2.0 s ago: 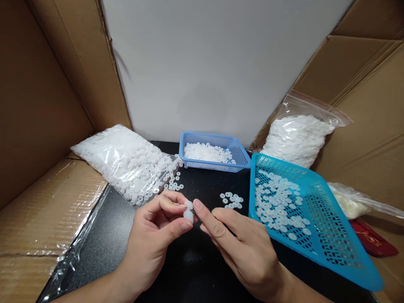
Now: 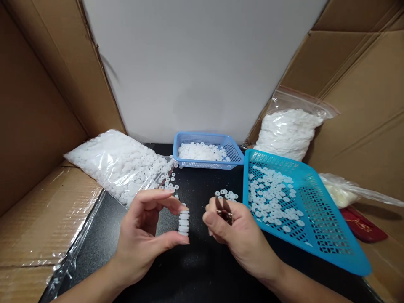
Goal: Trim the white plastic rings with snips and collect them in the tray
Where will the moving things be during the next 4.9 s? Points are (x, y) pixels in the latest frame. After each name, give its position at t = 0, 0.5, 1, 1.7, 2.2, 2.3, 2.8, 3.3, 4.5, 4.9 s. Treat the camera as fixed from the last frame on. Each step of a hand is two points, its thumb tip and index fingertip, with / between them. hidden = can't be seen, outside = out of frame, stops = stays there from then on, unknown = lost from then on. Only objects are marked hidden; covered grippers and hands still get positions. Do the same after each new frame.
metal thread snips: (224, 212) (227, 202) (218, 215) (211, 210) (210, 214) (209, 213) (208, 214) (208, 214) (197, 227) (197, 228)
stack of white plastic rings: (184, 222) (193, 230) (195, 231) (193, 224) (196, 231) (195, 228) (194, 230) (195, 231) (184, 226) (185, 227)
left hand: (191, 241)/(172, 196) (197, 252)/(179, 206) (199, 250)/(186, 208) (192, 236)/(191, 201) (192, 239)/(189, 196) (192, 237)/(187, 193) (191, 239)/(181, 191) (191, 238)/(181, 191) (191, 241)/(169, 181) (192, 239)/(173, 182)
right hand: (202, 210)/(209, 229) (212, 197)/(206, 170) (198, 236)/(196, 225) (197, 222)/(190, 220) (197, 221)/(195, 232) (198, 221)/(194, 231) (199, 223)/(191, 232) (194, 224)/(186, 232) (208, 230)/(186, 211) (205, 229)/(186, 215)

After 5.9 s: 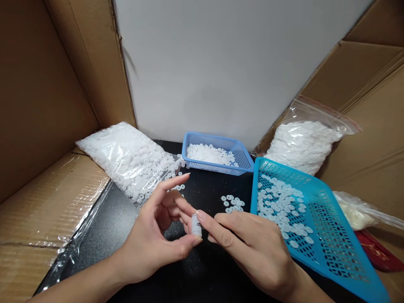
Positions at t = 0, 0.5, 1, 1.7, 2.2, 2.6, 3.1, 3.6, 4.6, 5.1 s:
metal thread snips: hidden hidden (219, 196) (219, 210) (218, 223) (220, 227) (229, 211) (209, 225) stops
stack of white plastic rings: (196, 226) (197, 223) (198, 223) (195, 222) (200, 224) (203, 228) (199, 217) (196, 214) stops
left hand: (202, 239)/(191, 177) (202, 236)/(191, 178) (195, 237)/(185, 177) (194, 233)/(187, 176) (195, 229)/(198, 181) (198, 235)/(200, 186) (198, 231)/(183, 176) (196, 224)/(180, 171) stops
right hand: (216, 233)/(195, 212) (224, 219)/(202, 200) (221, 194)/(210, 191) (206, 204)/(206, 218) (203, 220)/(198, 224) (203, 220)/(196, 227) (229, 207)/(202, 211) (216, 228)/(196, 220) (214, 226)/(201, 224) (214, 226)/(201, 226)

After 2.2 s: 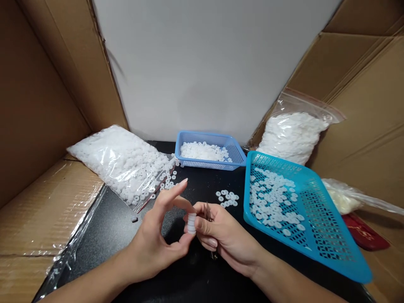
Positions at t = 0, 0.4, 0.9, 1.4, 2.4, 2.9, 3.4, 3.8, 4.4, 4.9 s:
metal thread snips: (209, 221) (211, 223) (218, 208) (200, 223) (198, 224) (198, 224) (199, 224) (213, 214) (207, 213) (204, 212)
stack of white plastic rings: (191, 223) (193, 226) (187, 217) (184, 213) (184, 213) (184, 213) (184, 214) (188, 220) (194, 224) (193, 224)
left hand: (188, 228)/(187, 181) (191, 233)/(187, 186) (189, 230)/(169, 177) (186, 223)/(166, 173) (186, 226)/(165, 173) (186, 225)/(165, 172) (187, 227)/(165, 173) (191, 230)/(172, 177) (193, 231)/(178, 178) (191, 232)/(178, 182)
right hand: (192, 219)/(191, 223) (193, 219)/(189, 226) (216, 204)/(194, 209) (206, 225)/(188, 219) (203, 224)/(194, 222) (204, 224)/(193, 225) (204, 221)/(195, 226) (199, 220)/(195, 217) (192, 215)/(184, 223) (192, 212)/(185, 225)

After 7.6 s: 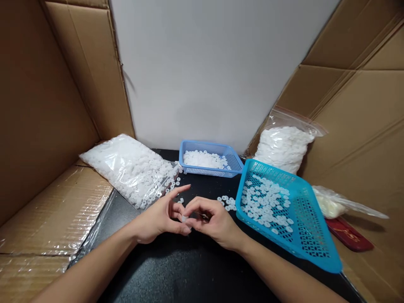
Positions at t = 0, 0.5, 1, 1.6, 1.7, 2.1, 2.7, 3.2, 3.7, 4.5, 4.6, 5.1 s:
metal thread snips: (203, 218) (205, 227) (214, 223) (216, 222) (216, 221) (216, 221) (216, 218) (214, 220) stops
stack of white plastic rings: (184, 221) (189, 223) (194, 223) (195, 223) (196, 222) (197, 224) (198, 223) (198, 225) stops
left hand: (192, 235)/(191, 188) (195, 235)/(192, 187) (200, 222)/(203, 192) (203, 231)/(206, 196) (201, 224)/(205, 194) (202, 219)/(204, 194) (201, 216)/(203, 190) (202, 219)/(203, 192) (202, 217)/(205, 191) (202, 223)/(205, 195) stops
right hand: (183, 219)/(185, 218) (182, 239)/(183, 219) (188, 242)/(188, 213) (189, 240)/(189, 213) (190, 239)/(191, 213) (190, 242)/(191, 213) (193, 241)/(195, 213) (192, 244)/(193, 213) (195, 245)/(195, 214) stops

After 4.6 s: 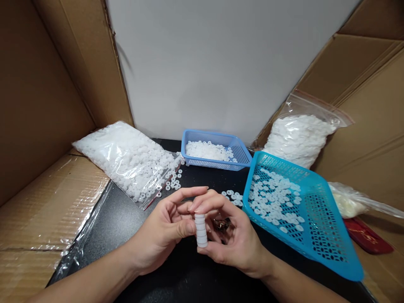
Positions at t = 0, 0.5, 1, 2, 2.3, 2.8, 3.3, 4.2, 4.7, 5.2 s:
metal thread snips: (222, 225) (222, 224) (222, 224) (221, 222) (226, 216) (259, 196) (276, 181) (218, 201) (218, 207) (219, 208)
stack of white plastic rings: (201, 230) (201, 230) (201, 230) (198, 221) (201, 227) (204, 205) hidden hidden hidden hidden
small bunch of white plastic rings: hidden hidden hidden hidden hidden (237, 201) (255, 188) (205, 201) (207, 203) (210, 206)
left hand: (205, 225)/(209, 191) (206, 227)/(208, 190) (207, 223)/(208, 188) (203, 215)/(203, 186) (209, 222)/(210, 194) (206, 203)/(211, 187) (226, 137)/(223, 139) (214, 201)/(208, 195) (215, 203)/(204, 190) (217, 206)/(209, 193)
right hand: (195, 252)/(198, 216) (197, 255)/(197, 216) (197, 253)/(196, 215) (196, 237)/(195, 209) (206, 223)/(205, 219) (244, 194)/(229, 197) (272, 178)/(244, 186) (221, 209)/(215, 181) (224, 210)/(210, 189) (224, 212)/(211, 190)

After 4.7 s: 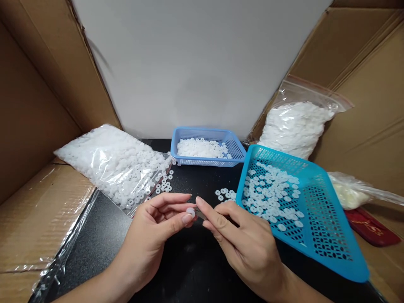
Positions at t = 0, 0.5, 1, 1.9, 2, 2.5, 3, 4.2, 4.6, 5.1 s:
metal thread snips: (202, 215) (202, 218) (202, 219) (209, 207) (207, 211) (200, 216) (199, 220) hidden (207, 215) (205, 213)
small bunch of white plastic rings: (190, 213) (192, 217) (192, 217) (189, 215) (188, 214) (189, 215) (190, 217) (190, 221) (189, 207) hidden
left hand: (197, 212)/(188, 197) (199, 216)/(192, 201) (199, 217)/(194, 200) (196, 213)/(191, 195) (195, 213)/(189, 194) (194, 215)/(185, 196) (197, 217)/(184, 200) (197, 219)/(188, 204) (194, 204)/(195, 199) (193, 143)/(191, 137)
right hand: (211, 217)/(193, 196) (210, 220)/(193, 198) (212, 221)/(193, 203) (213, 209)/(200, 188) (212, 214)/(199, 192) (209, 220)/(194, 202) (209, 221)/(192, 205) (218, 204)/(200, 186) (208, 208)/(202, 215) (205, 211)/(197, 220)

